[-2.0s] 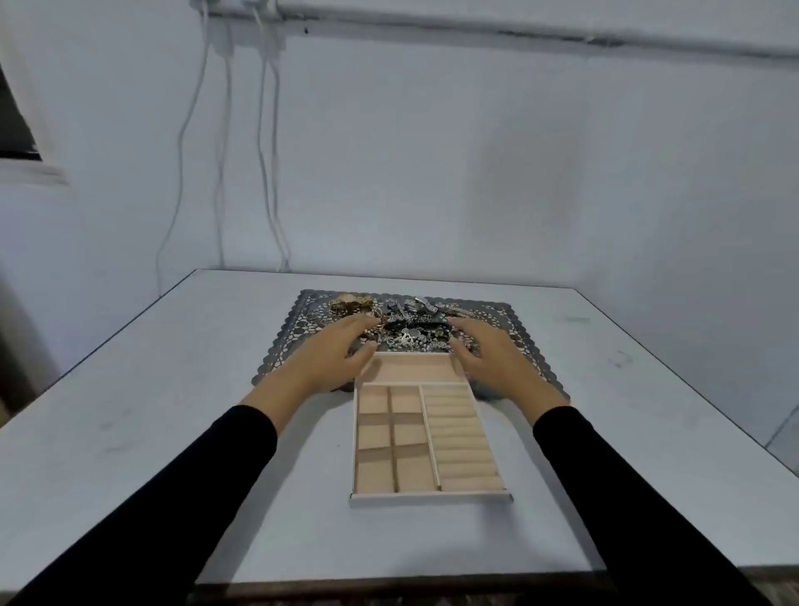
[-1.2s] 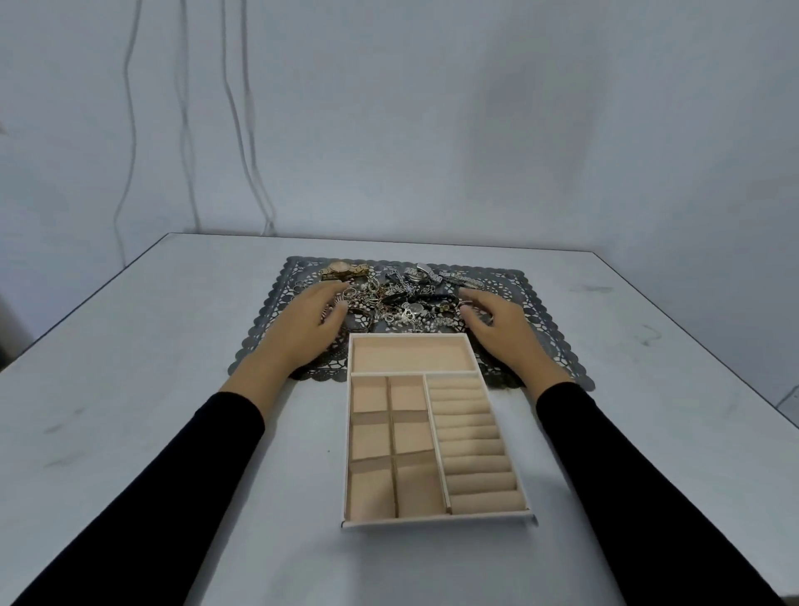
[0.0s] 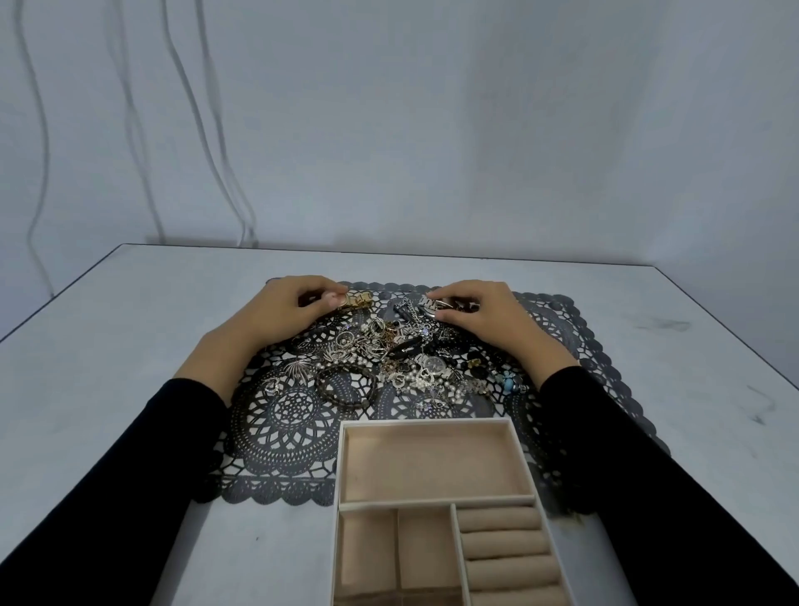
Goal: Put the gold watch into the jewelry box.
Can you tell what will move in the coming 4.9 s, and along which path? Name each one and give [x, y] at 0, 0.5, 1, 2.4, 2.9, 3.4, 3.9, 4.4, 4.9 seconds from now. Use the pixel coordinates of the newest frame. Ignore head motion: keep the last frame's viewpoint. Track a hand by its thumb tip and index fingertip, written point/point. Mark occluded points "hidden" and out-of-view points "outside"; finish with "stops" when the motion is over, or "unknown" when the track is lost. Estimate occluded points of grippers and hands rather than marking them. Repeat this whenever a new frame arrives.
gold watch: [342, 299] [349, 305] [351, 312] [343, 283] [335, 279] [321, 317] [334, 381] [362, 461] [368, 475]
large silver watch: [433, 304] [433, 308] [443, 298] [444, 278] [449, 271] [462, 294] [484, 320] [487, 337] [485, 339]
left hand: [341, 297]/[349, 291] [351, 315]/[357, 298] [354, 321]/[360, 305] [350, 283]/[359, 264] [350, 287]/[348, 253] [340, 325]/[337, 286] [361, 386]/[351, 326] [390, 476]/[386, 405] [374, 467]/[390, 426]
right hand: [435, 314]/[428, 295] [430, 318]/[422, 300] [435, 302]/[424, 297] [447, 286]/[438, 282] [448, 276]/[446, 265] [463, 303]/[464, 287] [486, 341]/[485, 318] [490, 360]/[489, 335] [488, 362]/[486, 337]

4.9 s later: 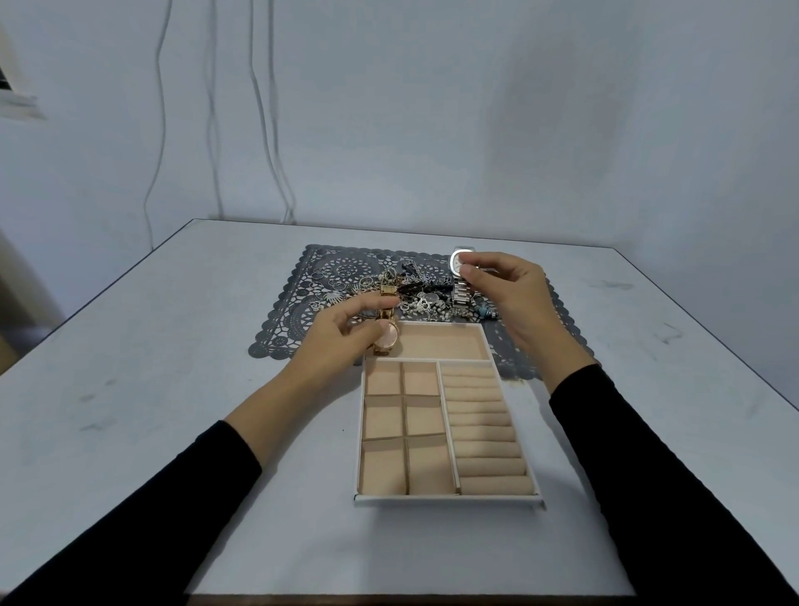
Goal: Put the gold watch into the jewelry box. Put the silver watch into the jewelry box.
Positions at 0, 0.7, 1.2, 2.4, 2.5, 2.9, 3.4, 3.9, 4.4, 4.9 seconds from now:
large silver watch: [462, 262] [461, 263] [462, 264] [460, 265] [462, 264] [449, 273] [416, 306] [406, 320] [408, 324] [408, 330]
left hand: [389, 325]/[399, 303] [388, 341]/[406, 320] [382, 333]/[394, 312] [372, 329]/[378, 314] [358, 314]/[365, 304] [342, 325]/[336, 299] stops
right hand: [462, 271]/[462, 258] [461, 271]/[461, 259] [463, 273]/[463, 259] [461, 273]/[461, 261] [461, 272]/[461, 259] [453, 281]/[450, 264] [416, 316]/[413, 301] [403, 330]/[402, 317] [413, 332]/[406, 321] [413, 339]/[405, 325]

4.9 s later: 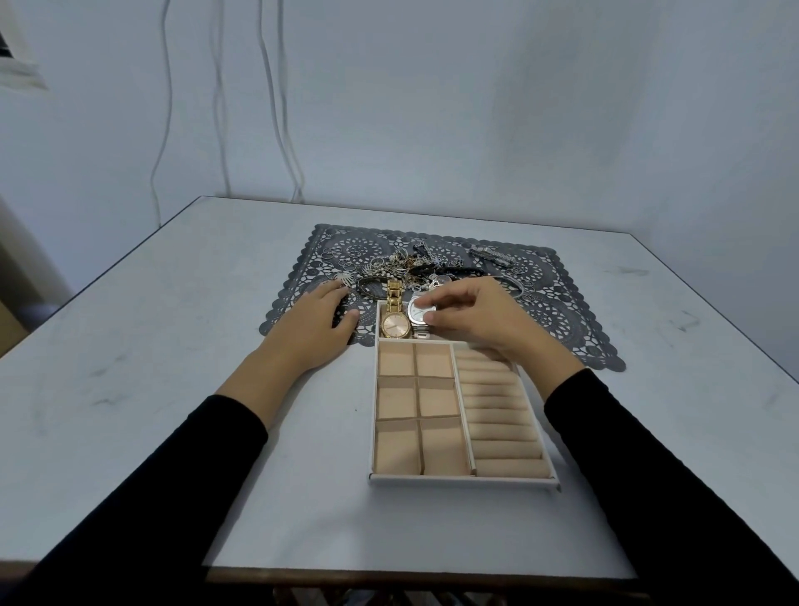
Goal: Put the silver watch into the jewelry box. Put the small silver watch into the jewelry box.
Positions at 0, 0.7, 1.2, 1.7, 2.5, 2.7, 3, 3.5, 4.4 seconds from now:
small round silver watch: hidden hidden hidden hidden [442, 277] [444, 274] [448, 273] [461, 263] [498, 222]
left hand: [355, 309]/[345, 285] [355, 308]/[345, 286] [355, 308]/[346, 286] [365, 276]/[371, 263] [388, 266]/[396, 254] [388, 262]/[398, 251] [401, 267]/[414, 261] [392, 263]/[402, 257] [401, 264]/[411, 258]
right hand: [427, 320]/[419, 306] [424, 322]/[418, 310] [433, 312]/[427, 298] [463, 274]/[457, 265] [444, 279]/[439, 269] [449, 277]/[442, 267] [454, 279]/[446, 267] [468, 265]/[463, 258] [501, 222]/[501, 218]

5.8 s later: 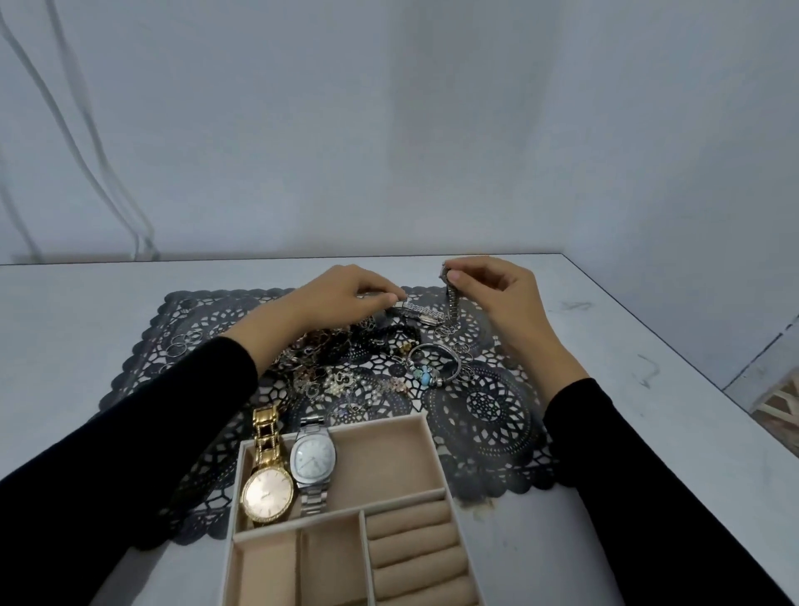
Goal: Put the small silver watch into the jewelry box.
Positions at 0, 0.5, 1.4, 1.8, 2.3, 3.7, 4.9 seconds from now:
small round silver watch: [448, 277] [468, 272] [464, 272] [450, 270] [408, 281] [338, 471] [341, 484]
small square silver watch: [416, 311] [431, 318] [420, 291] [384, 268] [314, 276] [224, 397] [228, 408]
left hand: [398, 297]/[409, 301] [429, 323]/[441, 310] [419, 278]/[432, 287] [376, 259]/[393, 254] [315, 278]/[322, 254] [229, 396]/[232, 366] [232, 408]/[237, 376]
right hand: [451, 277]/[448, 266] [469, 273]/[470, 262] [465, 275]/[465, 263] [451, 270]/[450, 256] [412, 281]/[410, 261] [340, 453]/[336, 430] [355, 453]/[341, 445]

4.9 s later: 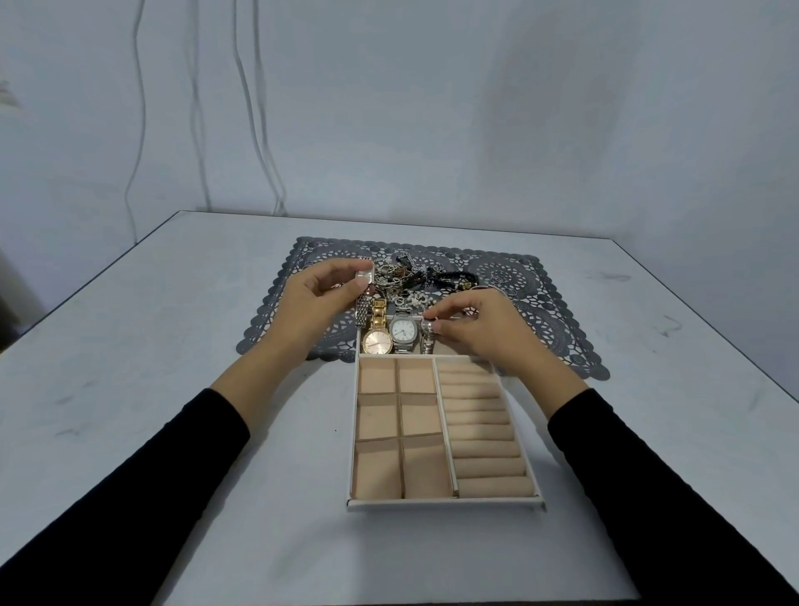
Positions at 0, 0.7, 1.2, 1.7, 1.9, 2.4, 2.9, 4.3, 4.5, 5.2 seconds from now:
small square silver watch: [366, 277] [365, 277] [363, 276] [412, 269] [444, 284] [453, 317] [447, 330] [451, 344] [451, 344] [446, 340]
left hand: [366, 280]/[369, 263] [365, 282]/[369, 264] [364, 279]/[366, 261] [414, 275]/[418, 255] [448, 289]/[456, 270] [460, 325]/[466, 305] [453, 326]/[461, 315] [452, 341]/[461, 333] [454, 344]/[458, 334] [449, 345]/[447, 338]
right hand: [432, 327]/[424, 318] [431, 326]/[422, 315] [432, 322]/[428, 306] [500, 326]/[503, 301] [507, 343]/[510, 327] stops

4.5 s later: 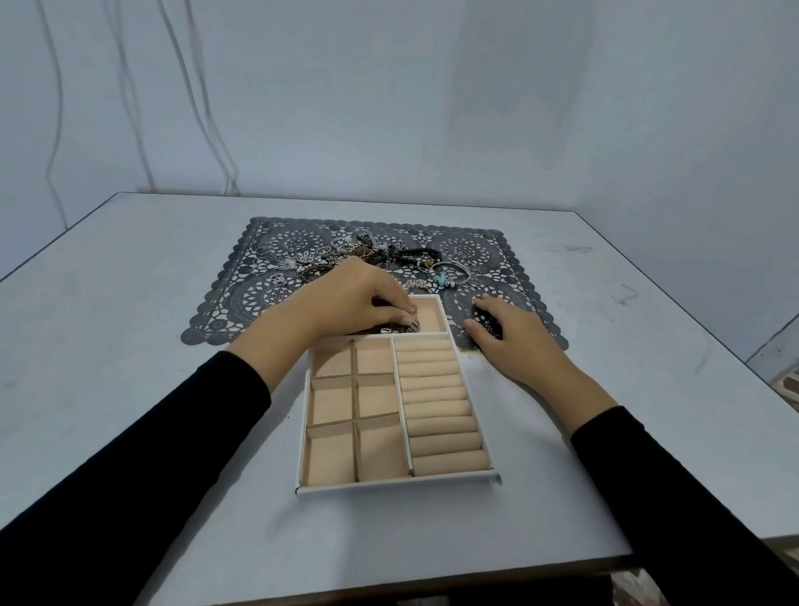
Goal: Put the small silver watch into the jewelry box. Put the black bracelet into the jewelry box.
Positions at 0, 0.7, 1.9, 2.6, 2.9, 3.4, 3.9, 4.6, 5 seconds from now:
black beaded bracelet: [418, 257] [418, 257] [418, 257] [413, 255] [412, 256] [420, 242] [416, 238] [409, 242] [387, 266]
brown beaded bracelet: [325, 273] [325, 273] [325, 273] [325, 273] [325, 273] [331, 277] [329, 269] [323, 250] [307, 245]
left hand: [412, 321]/[417, 312] [406, 323]/[405, 315] [349, 250]/[356, 244] [346, 255]/[352, 253] [341, 259]/[346, 256] [332, 270]/[339, 263] [329, 251]/[334, 248] [319, 227]/[324, 220] [297, 222]/[299, 211]
right hand: [467, 320]/[474, 297] [467, 321]/[475, 297] [470, 273]/[468, 264] [412, 259]/[408, 251] [414, 258]/[406, 254] [425, 234]/[420, 231] [427, 217]/[421, 215] [423, 221]/[419, 212] [405, 243]/[397, 230]

